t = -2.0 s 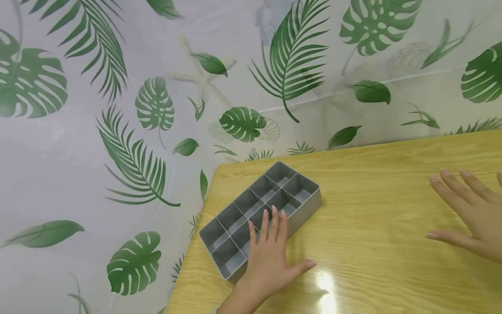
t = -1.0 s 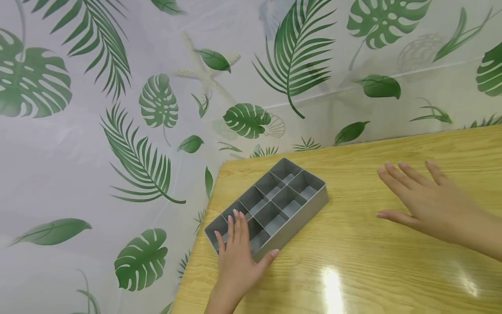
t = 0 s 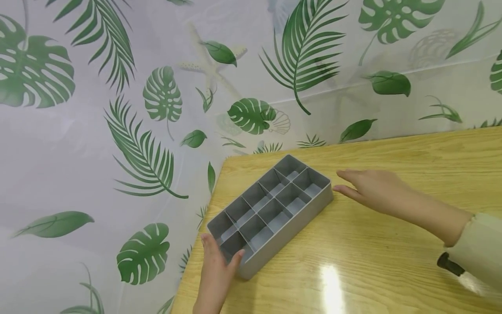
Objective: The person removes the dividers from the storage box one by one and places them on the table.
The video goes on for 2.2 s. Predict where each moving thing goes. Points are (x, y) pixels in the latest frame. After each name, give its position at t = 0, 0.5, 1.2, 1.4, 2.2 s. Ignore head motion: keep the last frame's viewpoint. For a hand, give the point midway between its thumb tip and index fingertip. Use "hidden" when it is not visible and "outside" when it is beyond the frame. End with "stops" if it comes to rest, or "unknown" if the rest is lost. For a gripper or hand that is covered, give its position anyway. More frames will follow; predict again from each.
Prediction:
gray plastic divider: (282, 176) (282, 176) (281, 178) (282, 178) (294, 176)
gray plastic divider: (300, 192) (300, 192) (300, 193) (300, 193) (312, 195)
left hand: (234, 236) (232, 246) (241, 249) (241, 250) (247, 250)
right hand: (337, 181) (328, 178) (326, 183) (329, 183) (342, 185)

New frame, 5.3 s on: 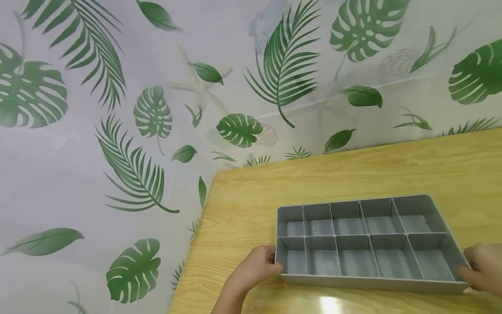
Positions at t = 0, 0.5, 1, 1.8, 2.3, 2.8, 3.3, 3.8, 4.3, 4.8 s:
gray plastic storage box: (367, 242) (370, 243) (371, 243) (374, 244) (376, 252) (375, 249) (373, 248) (374, 247) (371, 250) (370, 249)
gray plastic divider: (398, 216) (398, 216) (399, 216) (402, 217) (405, 226) (402, 223) (400, 219) (401, 219) (400, 223) (397, 217)
gray plastic divider: (413, 256) (414, 257) (414, 257) (417, 259) (420, 269) (417, 265) (416, 263) (417, 263) (414, 266) (413, 264)

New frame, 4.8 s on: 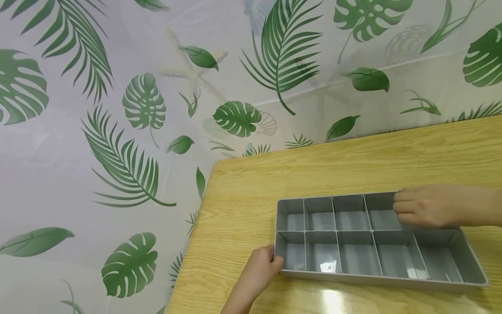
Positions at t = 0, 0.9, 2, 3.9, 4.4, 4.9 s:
gray plastic divider: (404, 208) (411, 176) (453, 130) (446, 142) (445, 146) (448, 140)
right hand: (403, 211) (425, 181) (451, 131) (431, 155) (429, 152) (425, 163)

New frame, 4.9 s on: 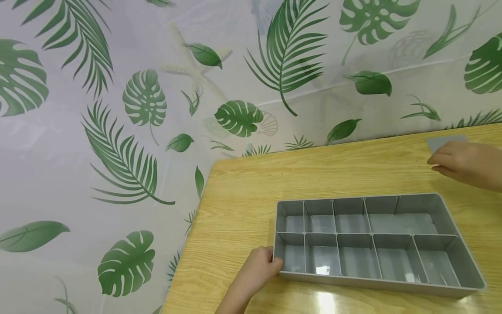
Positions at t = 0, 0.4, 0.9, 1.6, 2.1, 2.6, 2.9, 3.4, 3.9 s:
left hand: (280, 255) (283, 253) (287, 253) (291, 246) (290, 243) (288, 243) (287, 247) (287, 248) (282, 247)
right hand: (426, 167) (417, 176) (419, 196) (415, 230) (412, 240) (413, 247) (414, 254) (413, 260) (414, 261)

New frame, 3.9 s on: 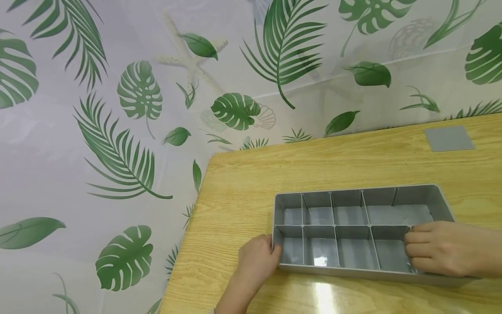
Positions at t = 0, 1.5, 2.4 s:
right hand: (411, 255) (412, 252) (416, 245)

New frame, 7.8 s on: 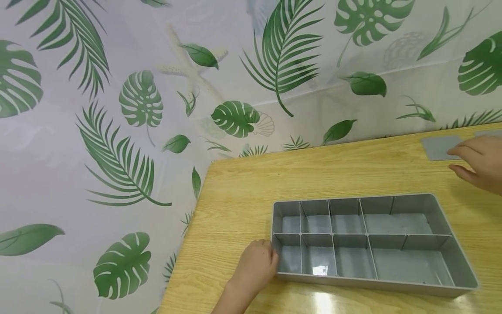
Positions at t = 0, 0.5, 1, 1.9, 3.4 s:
right hand: (442, 157) (410, 174) (384, 191) (358, 208) (362, 208)

